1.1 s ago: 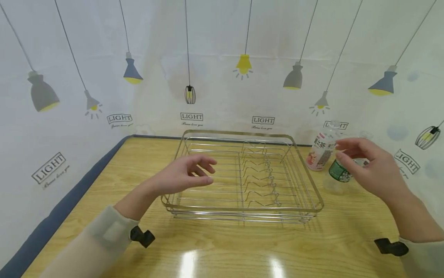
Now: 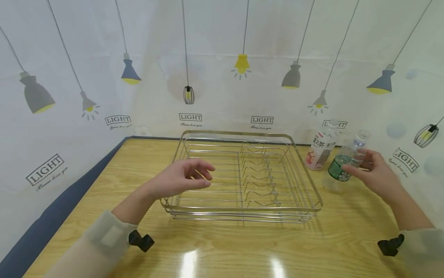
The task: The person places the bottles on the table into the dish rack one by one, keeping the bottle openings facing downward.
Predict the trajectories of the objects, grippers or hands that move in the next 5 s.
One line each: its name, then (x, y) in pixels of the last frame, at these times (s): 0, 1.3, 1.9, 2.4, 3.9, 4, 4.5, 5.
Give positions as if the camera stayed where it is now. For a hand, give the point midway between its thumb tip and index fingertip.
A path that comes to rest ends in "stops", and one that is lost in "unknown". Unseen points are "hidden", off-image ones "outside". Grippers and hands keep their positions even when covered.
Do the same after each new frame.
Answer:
clear plastic bottle with green label: (343, 166) (294, 141) (250, 157) (248, 162) (245, 162) (245, 161) (244, 156) (239, 153)
left hand: (214, 176) (221, 166) (229, 153) (225, 150) (217, 159) (218, 160) (224, 160) (225, 161)
right hand: (346, 157) (292, 138) (248, 155) (244, 160) (269, 155) (268, 153) (264, 139) (259, 130)

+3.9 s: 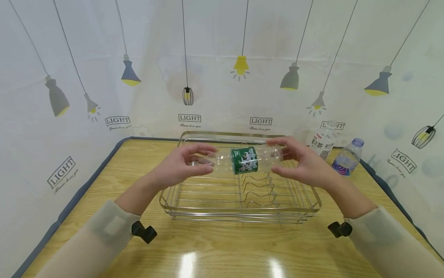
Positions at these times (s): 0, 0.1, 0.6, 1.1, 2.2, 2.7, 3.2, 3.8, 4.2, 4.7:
clear plastic bottle with green label: (243, 161) (243, 160) (242, 155) (237, 153) (235, 143) (236, 137) (237, 117) (215, 102) (200, 104) (197, 114)
left hand: (215, 159) (217, 160) (223, 160) (224, 161) (228, 154) (224, 159) (188, 166) (180, 177) (182, 182) (181, 183)
right hand: (267, 155) (267, 153) (263, 139) (258, 130) (239, 139) (241, 134) (241, 115) (220, 101) (206, 102) (202, 112)

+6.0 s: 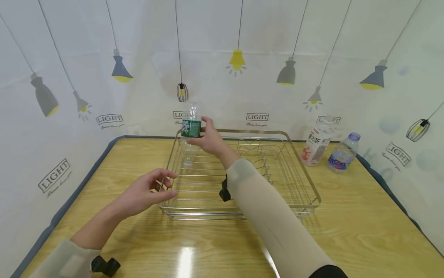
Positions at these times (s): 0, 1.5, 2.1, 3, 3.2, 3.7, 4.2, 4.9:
right hand: (197, 128) (195, 134) (199, 127) (243, 104) (267, 106) (321, 127) (343, 146) (352, 144)

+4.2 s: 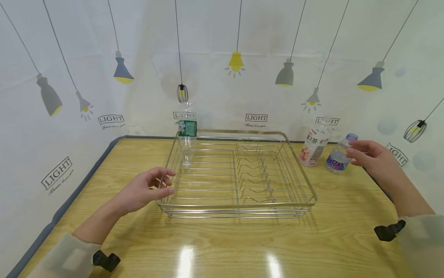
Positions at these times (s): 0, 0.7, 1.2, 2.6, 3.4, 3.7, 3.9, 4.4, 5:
small clear bottle with blue and purple label: (340, 156) (340, 156) (340, 154) (342, 137) (299, 136) (282, 138) (271, 144) (257, 153) (250, 158)
left hand: (177, 181) (177, 181) (177, 181) (177, 181) (173, 166) (192, 163) (205, 161) (228, 155) (234, 154)
right hand: (341, 147) (350, 145) (344, 145) (341, 130) (299, 130) (283, 135) (271, 140) (256, 149) (249, 157)

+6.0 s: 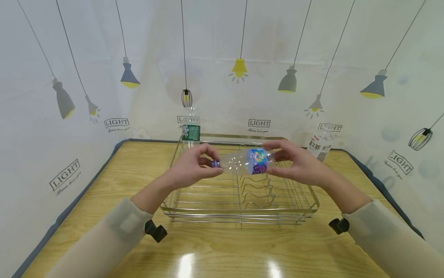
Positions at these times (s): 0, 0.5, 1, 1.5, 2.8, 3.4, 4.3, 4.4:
small clear bottle with blue and purple label: (247, 162) (246, 164) (241, 158) (240, 155) (237, 152) (243, 146) (245, 143) (245, 141)
left hand: (221, 165) (228, 164) (234, 160) (234, 158) (233, 154) (214, 162) (175, 177) (177, 179)
right hand: (264, 157) (262, 156) (256, 147) (251, 142) (241, 143) (247, 137) (250, 133) (250, 132)

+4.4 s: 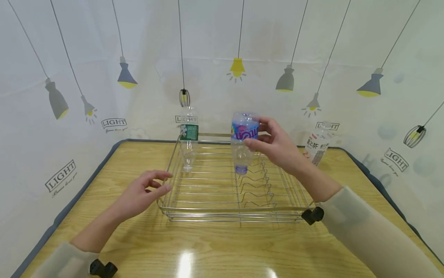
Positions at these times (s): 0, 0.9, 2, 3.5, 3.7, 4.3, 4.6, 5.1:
small clear bottle with blue and purple label: (243, 141) (230, 114) (212, 117) (208, 140) stops
right hand: (248, 131) (235, 107) (217, 112) (214, 133) (214, 133) (213, 135) (213, 137) (216, 131)

